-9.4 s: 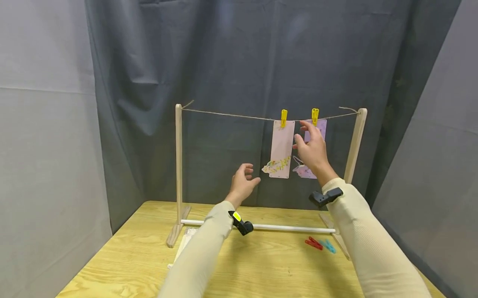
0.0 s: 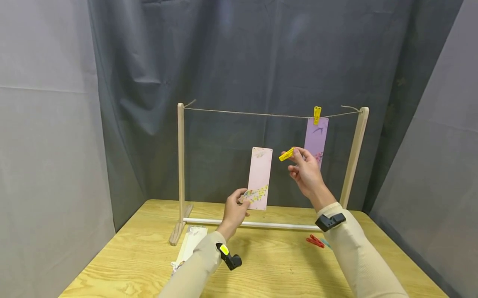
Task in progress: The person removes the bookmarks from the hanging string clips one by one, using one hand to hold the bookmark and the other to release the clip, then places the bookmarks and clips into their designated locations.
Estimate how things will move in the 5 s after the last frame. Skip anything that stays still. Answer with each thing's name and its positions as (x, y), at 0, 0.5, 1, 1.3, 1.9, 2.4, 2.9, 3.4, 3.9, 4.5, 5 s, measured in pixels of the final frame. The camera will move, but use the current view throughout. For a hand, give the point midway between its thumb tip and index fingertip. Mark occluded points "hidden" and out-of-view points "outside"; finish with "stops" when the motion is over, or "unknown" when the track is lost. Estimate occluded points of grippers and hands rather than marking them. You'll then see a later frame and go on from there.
pink bookmark with yellow flowers: (259, 179) (257, 183) (256, 187) (251, 191) (245, 196) (243, 199) (242, 200) (239, 202) (238, 204) (236, 207) (232, 208)
yellow clothespin: (287, 155) (292, 161) (293, 168) (295, 172) (296, 179) (295, 184) (294, 186) (295, 189) (293, 192) (294, 198) (294, 203)
left hand: (256, 194) (253, 198) (252, 202) (247, 206) (242, 211) (240, 214) (238, 216) (236, 217) (235, 218) (233, 222) (230, 223)
right hand: (299, 149) (303, 155) (303, 161) (303, 164) (304, 171) (303, 174) (302, 177) (302, 180) (301, 183) (301, 188) (300, 194)

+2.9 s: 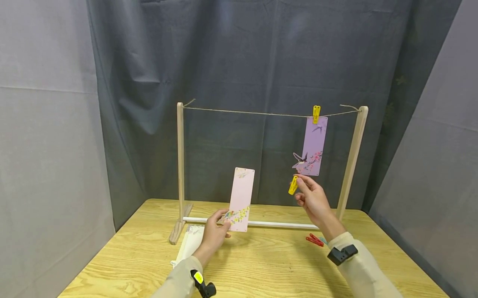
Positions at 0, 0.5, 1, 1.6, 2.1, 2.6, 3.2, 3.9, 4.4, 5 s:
pink bookmark with yellow flowers: (241, 199) (239, 201) (237, 203) (235, 206) (232, 207) (229, 209) (226, 213) (220, 216) (217, 220) (209, 228)
yellow clothespin: (294, 185) (294, 188) (293, 191) (294, 197) (293, 202) (297, 210) (299, 215) (303, 223) (310, 231) (315, 241)
left hand: (237, 215) (235, 216) (234, 217) (232, 221) (229, 222) (227, 225) (223, 228) (216, 231) (212, 235) (205, 244)
right hand: (301, 176) (301, 179) (300, 182) (300, 187) (299, 193) (303, 200) (305, 205) (309, 211) (315, 219) (316, 228)

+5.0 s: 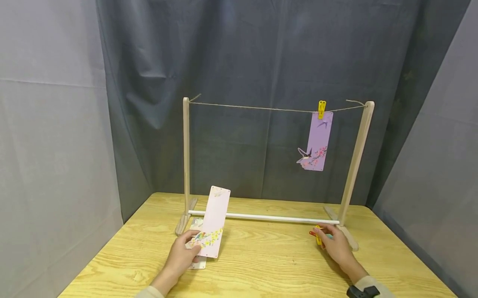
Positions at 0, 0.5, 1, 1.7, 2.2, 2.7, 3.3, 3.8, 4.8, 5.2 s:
pink bookmark with yellow flowers: (214, 222) (211, 227) (210, 231) (208, 236) (206, 241) (205, 243) stops
left hand: (210, 237) (206, 242) (204, 247) (204, 250) (202, 252) (203, 250) (204, 252) stops
right hand: (319, 223) (319, 227) (318, 231) (318, 234) stops

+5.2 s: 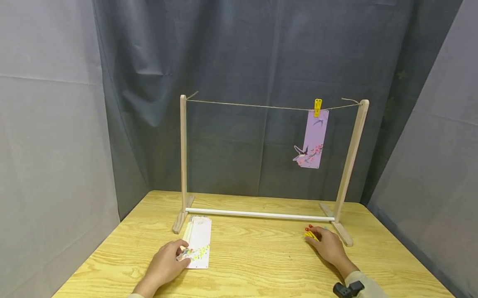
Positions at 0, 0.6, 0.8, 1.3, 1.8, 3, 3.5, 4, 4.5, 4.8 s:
left hand: (199, 251) (198, 252) (198, 252) (198, 252) (198, 252) (198, 253) (198, 253) (198, 249) (203, 243) (204, 238)
right hand: (312, 231) (312, 231) (312, 231) (312, 232) (312, 232) (311, 233) (310, 233) (313, 227) (318, 217) (319, 209)

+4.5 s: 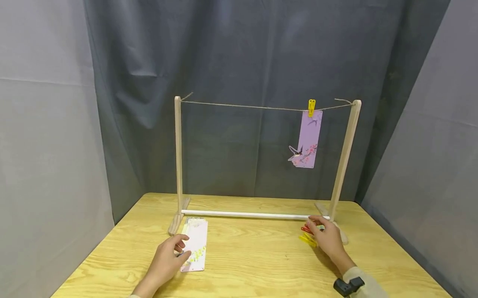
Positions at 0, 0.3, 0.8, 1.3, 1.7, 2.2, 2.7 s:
left hand: (200, 244) (201, 239) (206, 232) (216, 222) (226, 205) (246, 185) (265, 171)
right hand: (313, 216) (315, 209) (316, 205) (317, 198) (323, 177) (329, 139) (331, 114)

